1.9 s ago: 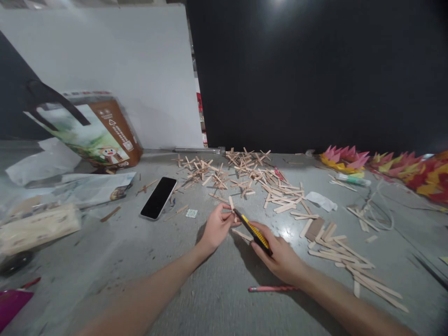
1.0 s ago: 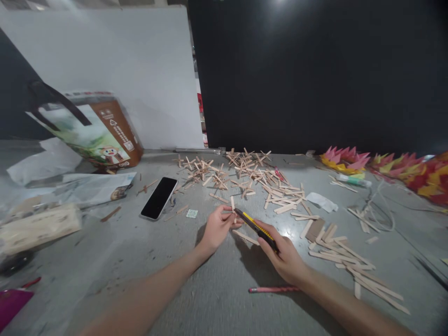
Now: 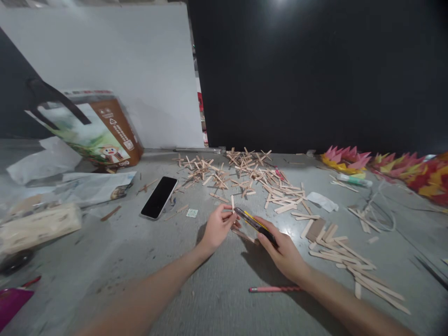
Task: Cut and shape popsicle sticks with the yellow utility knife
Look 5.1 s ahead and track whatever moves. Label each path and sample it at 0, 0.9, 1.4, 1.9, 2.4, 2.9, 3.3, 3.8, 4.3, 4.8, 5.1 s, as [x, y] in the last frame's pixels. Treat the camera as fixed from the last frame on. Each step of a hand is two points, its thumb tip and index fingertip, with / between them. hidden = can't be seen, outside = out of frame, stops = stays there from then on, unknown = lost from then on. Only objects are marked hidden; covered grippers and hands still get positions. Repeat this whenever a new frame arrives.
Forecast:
yellow and black utility knife: [257, 228] [255, 230] [258, 231] [263, 229] [277, 230] [276, 234] [243, 211] [245, 213] [245, 215] [254, 205] [262, 223]
short popsicle stick piece: [233, 206] [230, 209] [230, 208] [228, 207] [234, 211] [234, 216] [231, 215] [233, 216] [232, 216] [236, 219] [243, 232]
left hand: [240, 213]/[234, 211] [236, 217]/[236, 210] [239, 211]/[234, 207] [233, 205]/[231, 211] [236, 209]/[236, 214] [236, 212]/[234, 212] [234, 211]/[231, 210] [235, 212]/[231, 208] [236, 212]/[231, 211] [238, 214]/[234, 215] [247, 227]/[246, 214]
right hand: [260, 236]/[254, 220] [261, 241]/[251, 224] [264, 242]/[255, 225] [267, 237]/[259, 223] [271, 233]/[269, 223] [264, 230]/[258, 227] [236, 215]/[233, 216] [237, 215]/[233, 219] [237, 218]/[236, 222] [246, 208]/[244, 212] [253, 228]/[253, 226]

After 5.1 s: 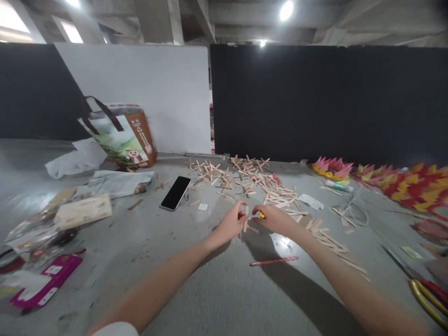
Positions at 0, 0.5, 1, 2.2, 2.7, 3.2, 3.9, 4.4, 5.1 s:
yellow and black utility knife: [260, 215] [265, 216] [255, 201] [249, 206] [247, 206] [246, 206] [245, 203] [246, 207] [249, 206]
short popsicle stick piece: [246, 221] [240, 234] [241, 229] [239, 228] [240, 230] hidden hidden hidden hidden
left hand: [249, 217]/[248, 208] [242, 232]/[246, 227] [245, 236]/[241, 225] [243, 235]/[240, 219] stops
right hand: [253, 219]/[253, 218] [259, 218]/[263, 217] [259, 177]/[261, 189] [251, 188]/[256, 198] [246, 188]/[252, 200] [239, 192]/[244, 207] [234, 206]/[244, 214] [233, 209]/[244, 217] [236, 206]/[246, 216]

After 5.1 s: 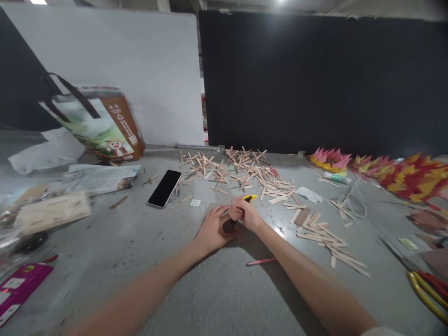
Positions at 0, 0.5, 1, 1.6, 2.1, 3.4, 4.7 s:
left hand: [238, 234]/[238, 216] [236, 231]/[238, 217] [238, 234]/[238, 216] [238, 234]/[238, 216] [237, 233]/[238, 217] [222, 221]/[234, 216] [221, 226]/[227, 234]

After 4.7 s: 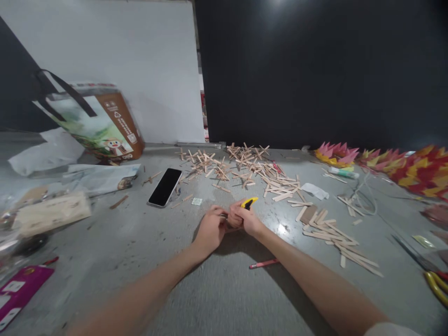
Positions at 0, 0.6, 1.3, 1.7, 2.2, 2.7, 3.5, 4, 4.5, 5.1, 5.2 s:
yellow and black utility knife: [246, 204] [249, 203] [249, 205] [249, 206] [250, 205] [252, 203] [254, 199] stops
short popsicle stick piece: hidden [234, 232] [233, 233] [234, 233] [234, 232] [228, 218] [236, 224] [237, 224] [243, 225] [243, 221] [241, 221]
left hand: [224, 225]/[230, 233] [225, 223]/[237, 220] [222, 227]/[232, 231] [222, 227]/[231, 229] [217, 223]/[229, 220] [216, 221]/[229, 221] [224, 222]/[233, 228] [221, 225]/[233, 229] [226, 230]/[242, 233] [226, 228]/[242, 225] [224, 228]/[239, 222]

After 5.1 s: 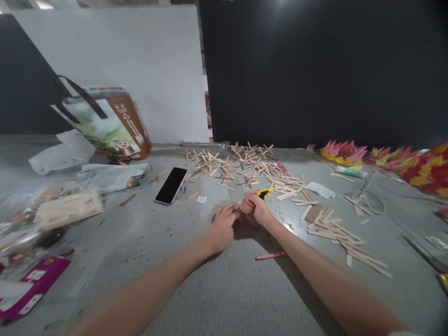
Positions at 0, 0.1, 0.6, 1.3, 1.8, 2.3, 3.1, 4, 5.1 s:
left hand: [230, 226]/[245, 222] [228, 225]/[243, 219] [227, 222]/[235, 228] [235, 222]/[245, 212] [228, 223]/[240, 217] [226, 226]/[241, 226] [230, 227]/[248, 230] [231, 230]/[248, 234] [226, 224]/[238, 228]

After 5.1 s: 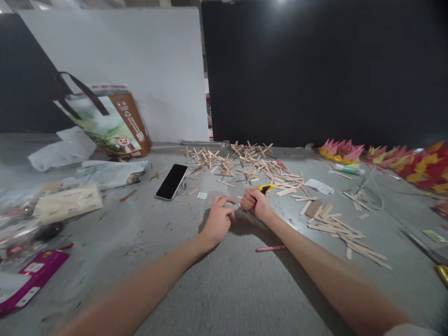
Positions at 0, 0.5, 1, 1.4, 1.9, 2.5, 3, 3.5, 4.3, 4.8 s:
yellow and black utility knife: [260, 191] [260, 192] [260, 191] [259, 192] [260, 190] [268, 180] [274, 201] [269, 225] [269, 222] [264, 226]
short popsicle stick piece: hidden hidden hidden [242, 214] [242, 215] [242, 217] [241, 214] [234, 210] [228, 202] [231, 200]
left hand: [227, 219]/[238, 223] [231, 220]/[242, 222] [229, 218]/[244, 209] [231, 220]/[243, 223] [239, 217]/[242, 209] [244, 223]/[244, 206] [245, 224]/[241, 204] [241, 209]/[233, 191] [234, 198]/[234, 205] [241, 206]/[236, 201]
right hand: [245, 192]/[256, 200] [244, 191]/[256, 199] [245, 191]/[256, 201] [245, 191]/[256, 200] [245, 190]/[255, 200] [264, 170]/[264, 181] [273, 196]/[263, 197] [262, 221]/[254, 209] [261, 220]/[253, 208] [258, 226]/[250, 212]

